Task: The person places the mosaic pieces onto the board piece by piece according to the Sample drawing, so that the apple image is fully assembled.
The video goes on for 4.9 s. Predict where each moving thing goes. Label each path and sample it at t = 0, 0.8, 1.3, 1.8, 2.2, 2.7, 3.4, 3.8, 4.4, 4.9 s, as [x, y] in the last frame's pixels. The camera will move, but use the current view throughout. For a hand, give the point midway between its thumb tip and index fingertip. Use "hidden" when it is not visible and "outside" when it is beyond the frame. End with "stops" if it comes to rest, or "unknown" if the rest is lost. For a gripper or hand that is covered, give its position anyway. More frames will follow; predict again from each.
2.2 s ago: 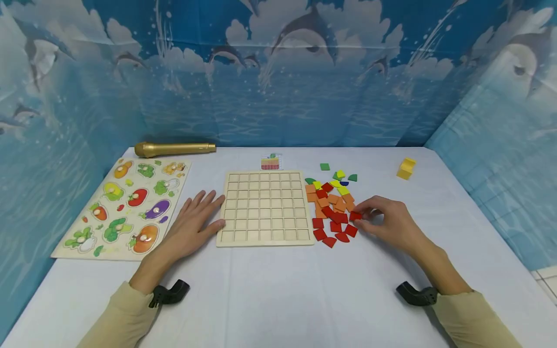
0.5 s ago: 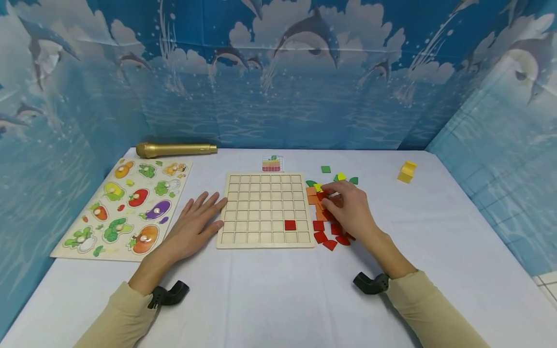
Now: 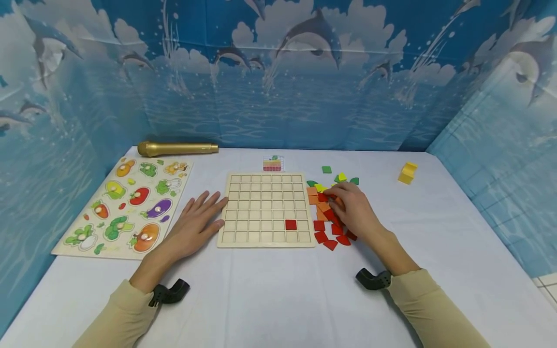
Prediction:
red square tile: hidden [331, 197] [292, 223] [279, 236] stops
red square tile: [322, 197] [322, 197] [322, 197] [322, 197] [322, 197] [322, 197] [318, 204] [317, 202] [285, 222] [277, 225]
right hand: [336, 200] [336, 196] [298, 226] [288, 238] [292, 232] [327, 202] [328, 205] [327, 204] [295, 225] [289, 227]

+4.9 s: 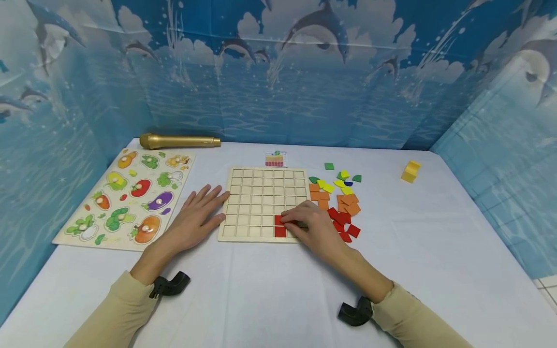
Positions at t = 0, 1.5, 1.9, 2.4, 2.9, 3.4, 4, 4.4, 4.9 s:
orange square tile: hidden [320, 209] [306, 210] [303, 209] [292, 210] stops
right hand: [290, 223] [328, 209] [316, 211] [312, 212] [303, 213] [307, 208] [330, 200] [335, 202] [324, 203]

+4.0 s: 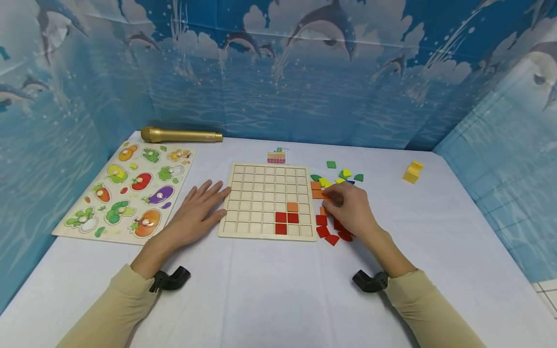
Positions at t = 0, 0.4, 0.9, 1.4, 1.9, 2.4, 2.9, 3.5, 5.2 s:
orange square tile: hidden [330, 201] [318, 201] [295, 197] stops
orange square tile: [316, 186] [316, 186] [316, 186] [316, 186] [316, 187] [316, 187] [316, 187] [286, 205] [281, 207]
right hand: [332, 199] [337, 201] [326, 202] [302, 196] [301, 198] [322, 188] [322, 186] [292, 206] [337, 196]

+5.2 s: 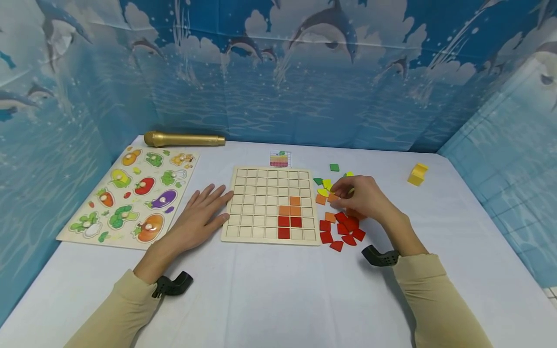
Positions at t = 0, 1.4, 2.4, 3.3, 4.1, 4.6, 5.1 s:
orange square tile: [332, 197] [286, 200] stops
yellow square tile: hidden hidden hidden [332, 188] [293, 187] [282, 191] [284, 190]
right hand: [340, 199] [298, 203] [325, 187] [340, 190] [303, 187] [293, 191] [316, 178]

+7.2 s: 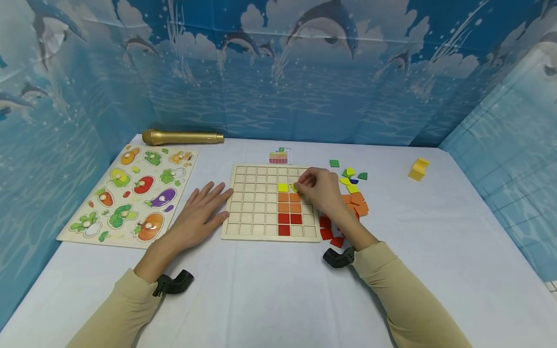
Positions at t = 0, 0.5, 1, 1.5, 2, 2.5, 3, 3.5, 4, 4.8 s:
yellow quarter-circle tile: [322, 190] [322, 190] [322, 190] [322, 188] [323, 184] [307, 194] [300, 190] [271, 187] stops
right hand: [305, 184] [303, 186] [319, 176] [329, 188] [328, 185] [315, 188] [309, 186] [282, 183] [278, 184] [302, 172]

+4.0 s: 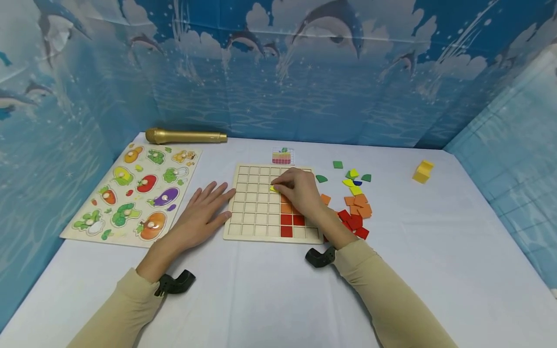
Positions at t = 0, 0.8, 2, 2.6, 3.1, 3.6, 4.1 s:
green leaf-shaped tile: [321, 179] hidden [309, 174] [286, 180] stops
right hand: [281, 184] [305, 172] [314, 170] [296, 177] [304, 171] [336, 164] [341, 166]

